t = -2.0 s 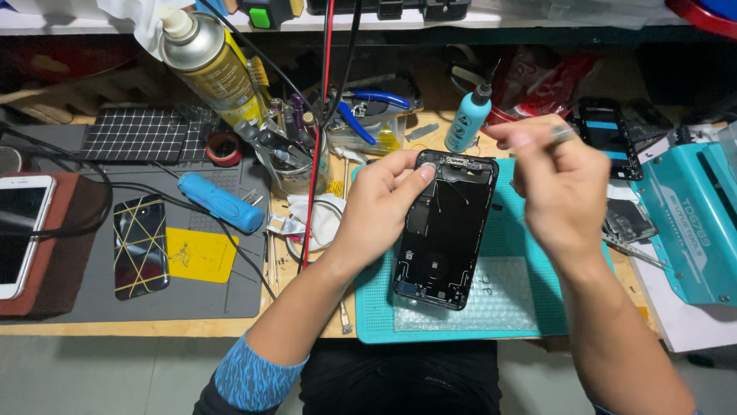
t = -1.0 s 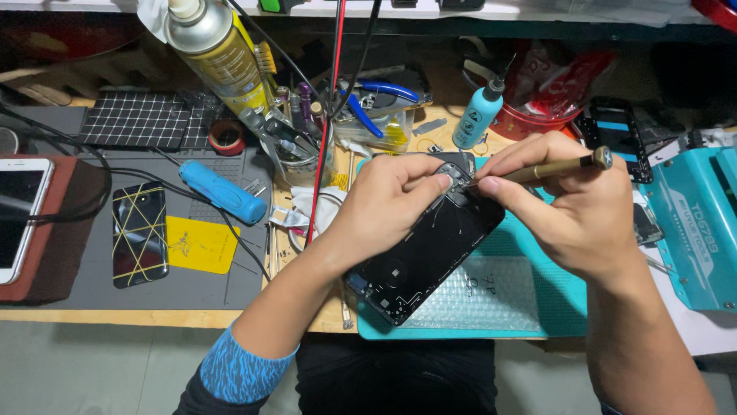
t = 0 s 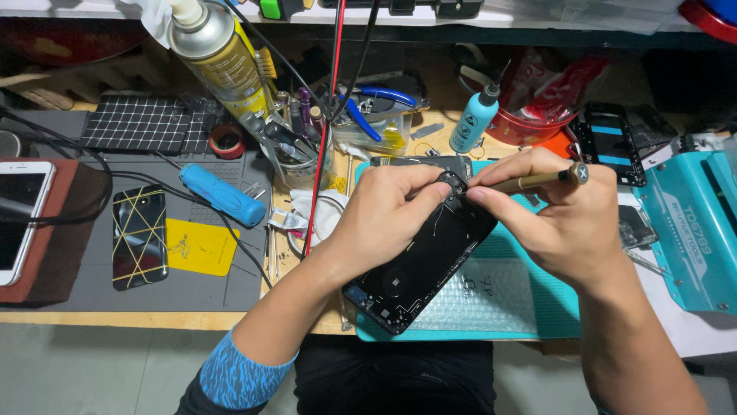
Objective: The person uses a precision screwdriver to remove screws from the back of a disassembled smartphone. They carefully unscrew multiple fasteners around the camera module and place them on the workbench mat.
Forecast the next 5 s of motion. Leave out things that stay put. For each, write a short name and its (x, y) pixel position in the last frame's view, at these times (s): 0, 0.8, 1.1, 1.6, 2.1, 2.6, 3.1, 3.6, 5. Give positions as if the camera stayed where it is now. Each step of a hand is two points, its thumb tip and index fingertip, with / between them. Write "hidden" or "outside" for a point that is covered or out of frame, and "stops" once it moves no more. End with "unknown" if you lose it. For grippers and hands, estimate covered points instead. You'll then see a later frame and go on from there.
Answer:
black smartphone rear housing: (420, 250) (426, 246) (425, 247) (425, 250) (426, 252) (423, 254) (420, 256) (419, 257) (408, 260)
left hand: (444, 188)/(446, 188) (443, 181)/(448, 179) (444, 184)/(447, 183) (446, 186)/(447, 188) (448, 211)/(459, 184) (442, 211)/(456, 186) (439, 214)/(452, 192) (439, 215)/(450, 198) (432, 211)/(454, 198)
right hand: (478, 192)/(487, 180) (483, 180)/(493, 174) (481, 191)/(491, 183) (477, 188)/(486, 179) (477, 186)/(486, 178) (477, 191)/(486, 181) (469, 198)/(477, 190) stops

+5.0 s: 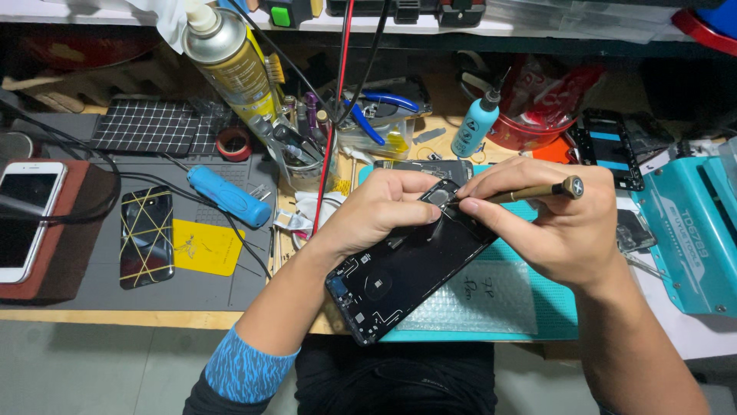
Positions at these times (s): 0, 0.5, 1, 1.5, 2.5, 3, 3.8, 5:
black smartphone rear housing: (410, 262) (410, 262) (409, 264) (412, 265) (410, 268) (409, 270) (407, 267) (432, 231)
gold precision screwdriver: (521, 195) (519, 198) (518, 198) (523, 197) (514, 200) (516, 200) (505, 197) (551, 173)
left hand: (434, 214)/(456, 202) (441, 223)/(458, 202) (434, 219)/(456, 205) (434, 218)/(455, 207) (434, 218)/(454, 210) (435, 222)/(457, 211) (427, 210)/(451, 207) (426, 180)/(433, 185)
right hand: (471, 202)/(476, 194) (469, 206)/(477, 197) (467, 208)/(474, 197) (472, 207)/(474, 197) (464, 211)/(472, 202) (469, 210)/(473, 202) (458, 212)/(464, 198) (552, 160)/(537, 180)

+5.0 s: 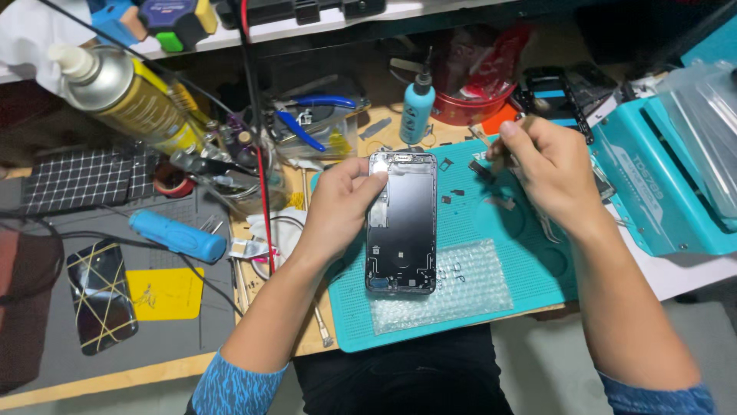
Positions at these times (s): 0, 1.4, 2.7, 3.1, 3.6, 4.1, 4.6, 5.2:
black smartphone rear housing: (402, 222) (425, 214) (373, 212) (367, 211) (391, 226) (393, 229) (397, 228) (430, 233)
gold precision screwdriver: (507, 141) (508, 149) (540, 140) (514, 158) (509, 159) (506, 160) (526, 147) (502, 126)
left hand: (386, 172)/(393, 175) (403, 175)/(411, 166) (362, 165)/(364, 142) (352, 163)/(350, 132) (384, 177)/(399, 168) (388, 182)/(402, 172) (393, 178)/(400, 154) (416, 190)/(418, 154)
right hand: (504, 128)/(495, 150) (475, 155)/(477, 159) (529, 129)/(513, 152) (493, 169)/(506, 143) (496, 177)/(516, 119) (493, 179)/(509, 122) (506, 162)/(552, 95) (477, 142)/(545, 60)

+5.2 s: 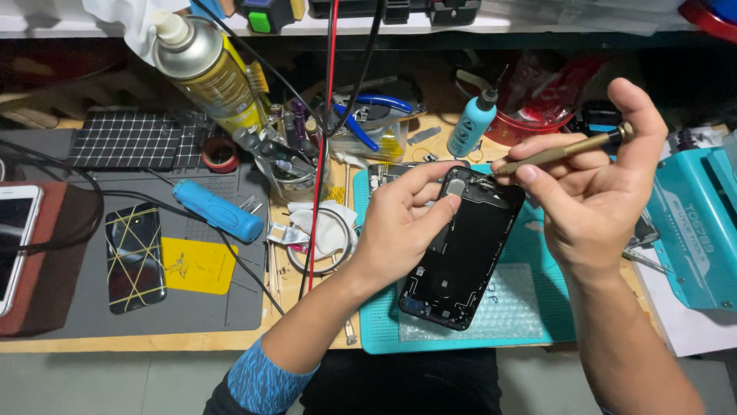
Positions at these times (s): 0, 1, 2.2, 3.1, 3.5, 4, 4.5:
black smartphone rear housing: (462, 248) (458, 247) (445, 243) (432, 235) (428, 234) (425, 222) (423, 232)
gold precision screwdriver: (555, 153) (550, 154) (474, 135) (463, 139) (458, 143) (486, 149) (592, 119)
left hand: (455, 203)/(462, 167) (452, 201)/(460, 165) (433, 189)/(434, 163) (417, 181)/(419, 158) (413, 183)/(414, 155) (411, 180)/(413, 156) (414, 186)/(422, 165)
right hand: (527, 166)/(612, 95) (520, 164)/(603, 96) (480, 151)/(499, 90) (455, 146)/(463, 91) (455, 153)/(454, 99) (486, 148)/(489, 116) (588, 116)/(622, 100)

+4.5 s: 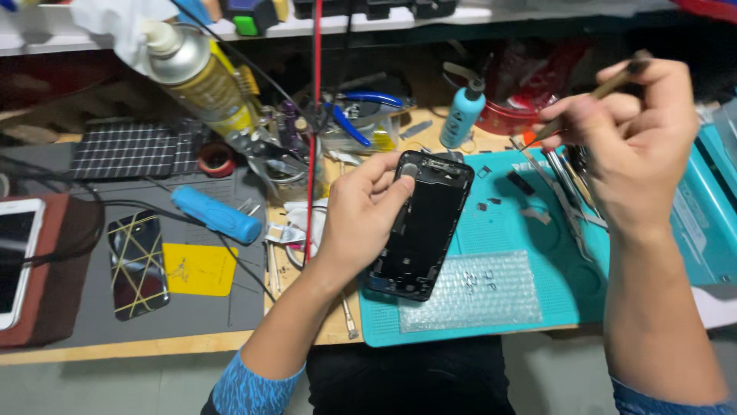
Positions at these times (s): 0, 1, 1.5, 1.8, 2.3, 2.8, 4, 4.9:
black smartphone rear housing: (420, 226) (404, 233) (402, 237) (400, 238) (402, 242) (411, 232) (433, 225) (430, 227)
gold precision screwdriver: (582, 104) (507, 177) (497, 193) (525, 178) (497, 181) (537, 169) (513, 163) (510, 165)
left hand: (409, 181)/(416, 160) (427, 192)/(425, 172) (422, 199)/(420, 179) (418, 198)/(418, 177) (423, 202)/(421, 183) (406, 193)/(415, 165) (435, 199)/(435, 180) (428, 194)/(423, 187)
right hand: (577, 101)/(610, 83) (506, 189)/(505, 181) (491, 207)/(499, 205) (508, 190)/(529, 201) (489, 192)/(497, 192) (517, 172)/(514, 187) (507, 168)/(501, 157) (502, 166)/(501, 164)

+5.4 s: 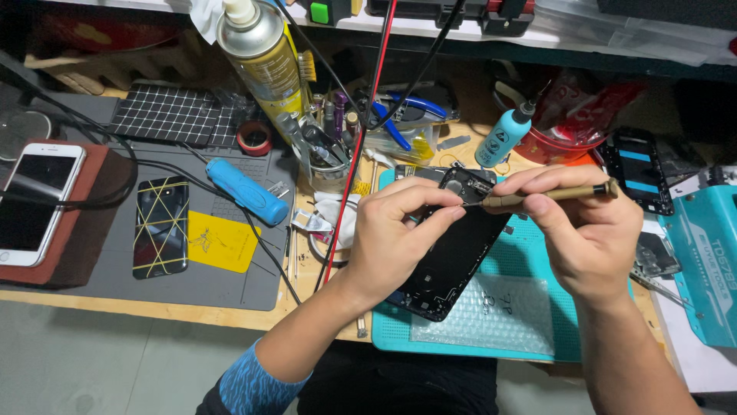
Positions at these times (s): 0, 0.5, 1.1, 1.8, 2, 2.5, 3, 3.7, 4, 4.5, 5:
black smartphone rear housing: (451, 243) (448, 238) (448, 237) (444, 242) (444, 242) (444, 243) (445, 249) (445, 249) (443, 249) (439, 247) (438, 231)
gold precision screwdriver: (541, 196) (541, 198) (540, 200) (537, 195) (531, 195) (524, 195) (512, 181) (484, 165) (482, 161) (484, 153) (541, 159)
left hand: (457, 211)/(457, 200) (454, 212)/(451, 198) (456, 210)/(451, 197) (456, 208)/(452, 197) (456, 211)/(452, 197) (456, 212)/(454, 198) (456, 213)/(458, 202) (453, 208)/(454, 200) (449, 206)/(448, 197) (446, 202)/(442, 196) (442, 193)/(440, 184)
right hand: (533, 195)/(532, 193) (531, 198)/(536, 194) (529, 200)/(533, 197) (510, 188)/(523, 177) (503, 188)/(511, 176) (498, 190)/(508, 179) (481, 183)/(553, 128) (481, 171)/(497, 119) (476, 168)/(484, 117) (475, 170)/(488, 112) (506, 171)/(579, 102)

